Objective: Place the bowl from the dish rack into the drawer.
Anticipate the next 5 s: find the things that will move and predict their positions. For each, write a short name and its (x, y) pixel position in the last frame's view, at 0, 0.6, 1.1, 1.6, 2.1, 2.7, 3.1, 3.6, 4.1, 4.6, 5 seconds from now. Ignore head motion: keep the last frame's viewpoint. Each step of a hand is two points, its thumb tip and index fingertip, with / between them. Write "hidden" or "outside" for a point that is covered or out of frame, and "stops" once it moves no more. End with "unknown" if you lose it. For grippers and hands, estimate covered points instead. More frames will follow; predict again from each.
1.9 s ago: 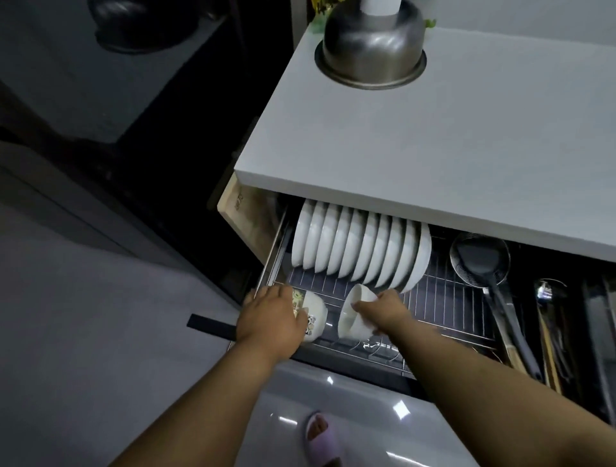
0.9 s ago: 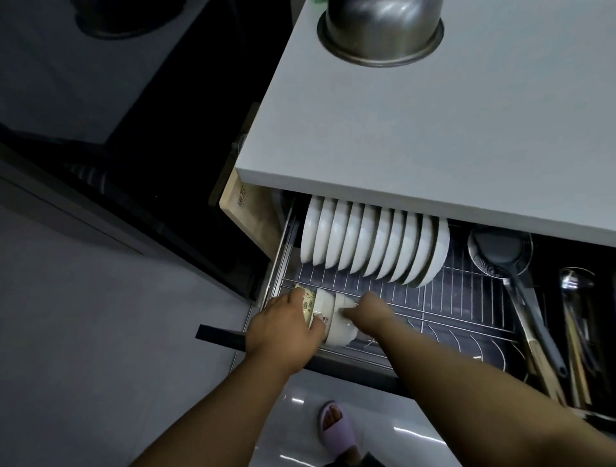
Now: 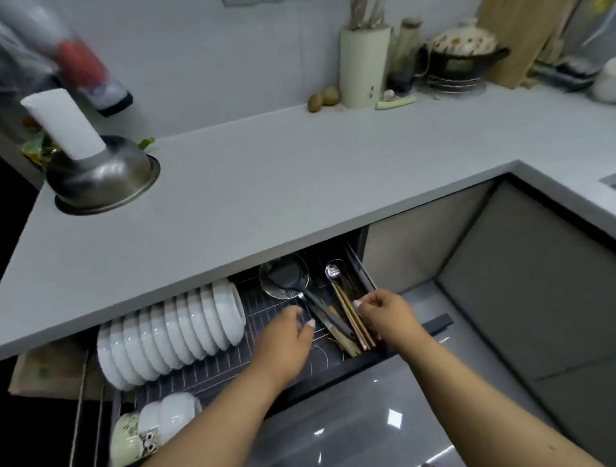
white bowl with owl print: hidden outside outside outside outside outside outside outside (608, 227) (417, 249) (279, 313)
left hand: (312, 315)/(305, 305) (549, 273)/(527, 259) outside/(609, 238) outside outside outside outside outside (606, 212)/(615, 217) (394, 235)/(408, 247) (195, 348)/(203, 363)
right hand: (353, 300)/(360, 309) (589, 272)/(595, 286) outside outside outside outside outside outside outside (458, 238)/(444, 240) (286, 302)/(289, 306)

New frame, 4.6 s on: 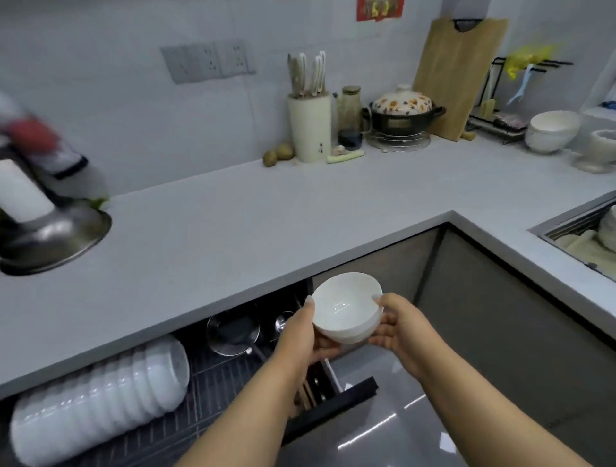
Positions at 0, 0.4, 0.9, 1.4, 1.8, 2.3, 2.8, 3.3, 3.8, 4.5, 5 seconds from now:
white bowl with owl print: (347, 307) (201, 376) (129, 460) outside stops
left hand: (312, 297)/(329, 308) (107, 418)/(113, 436) outside outside outside outside (110, 446)/(110, 453) (310, 376)/(307, 383) (490, 352)/(487, 353) (586, 274)/(569, 248) (594, 244)/(579, 220)
right hand: (373, 301)/(364, 302) (209, 364)/(217, 367) (114, 458)/(148, 435) outside/(138, 453) outside/(138, 456) (109, 463)/(122, 463) (208, 388)/(218, 384) (379, 356)/(383, 354) (607, 358)/(608, 362) outside outside

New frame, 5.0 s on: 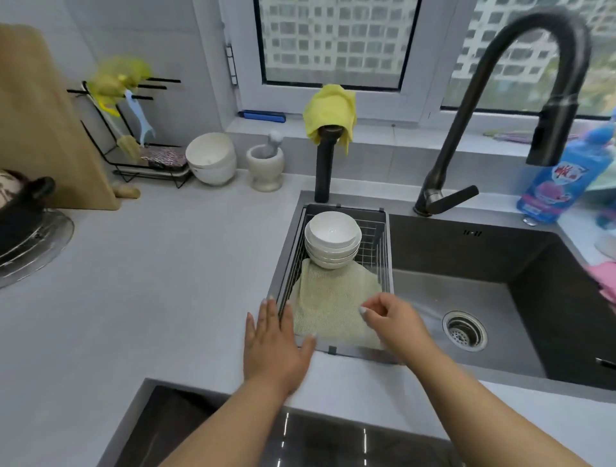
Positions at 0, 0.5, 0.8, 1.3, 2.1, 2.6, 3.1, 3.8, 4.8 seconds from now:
small white bowl: (333, 230) (334, 230) (334, 229) (347, 262) outside outside hidden hidden hidden
left hand: (313, 327)/(285, 294) (314, 324)/(288, 300) (315, 323)/(287, 298) (309, 315)/(284, 284) outside outside unknown
right hand: (360, 307)/(363, 312) (337, 248)/(337, 244) (344, 242)/(343, 245) (348, 288)/(360, 292) outside outside unknown

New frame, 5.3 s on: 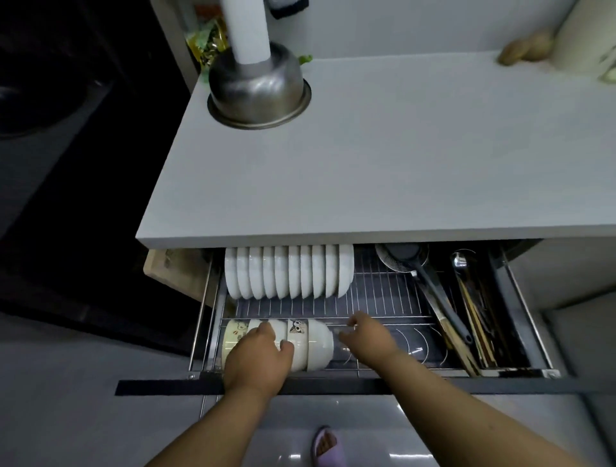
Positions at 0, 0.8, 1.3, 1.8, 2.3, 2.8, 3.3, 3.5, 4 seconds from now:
left hand: (283, 335)/(274, 333) (495, 332)/(478, 331) outside outside outside outside outside outside outside
right hand: (336, 329)/(348, 328) (594, 328)/(599, 324) outside outside outside outside outside outside outside

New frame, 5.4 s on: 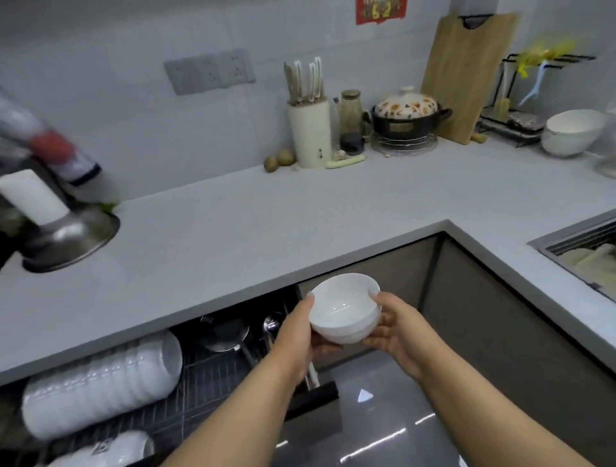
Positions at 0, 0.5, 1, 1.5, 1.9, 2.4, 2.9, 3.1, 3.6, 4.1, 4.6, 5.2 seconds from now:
small white bowl: (345, 308) (199, 356) (153, 417) (152, 452) (150, 462) stops
left hand: (313, 293)/(333, 303) (128, 396)/(141, 419) (83, 458)/outside outside outside outside/(82, 459) (95, 458)/(102, 448) (148, 420)/(153, 409) (307, 375)/(306, 362) (495, 373)/(477, 356) (561, 321)/(542, 299) (576, 263)/(562, 235)
right hand: (369, 295)/(359, 300) (214, 340)/(212, 347) (142, 410)/(173, 397) (134, 452)/(166, 427) outside/(163, 439) (129, 456)/(159, 436) (165, 413)/(189, 399) (207, 390)/(227, 383) (362, 353)/(376, 351) (597, 374)/(601, 383) outside outside

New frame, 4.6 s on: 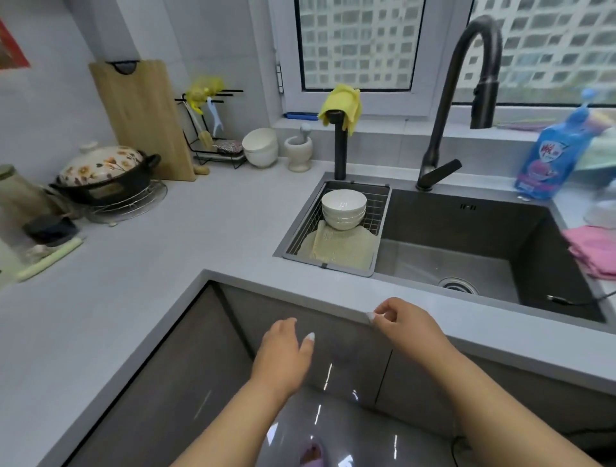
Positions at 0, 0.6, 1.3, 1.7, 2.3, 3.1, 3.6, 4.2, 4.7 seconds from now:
wider white bowl: (344, 203) (344, 203) (340, 202) (344, 197) (338, 223) (242, 368) outside outside outside
left hand: (310, 328)/(293, 313) (301, 259)/(284, 239) (309, 252)/(297, 237) (308, 245)/(297, 224) (279, 232)/(283, 232) (192, 377)/(229, 370) outside unknown
right hand: (369, 310)/(374, 313) (340, 246)/(346, 252) (336, 216)/(344, 208) (339, 206)/(346, 210) (330, 246)/(351, 247) (275, 371)/(271, 349) outside outside outside

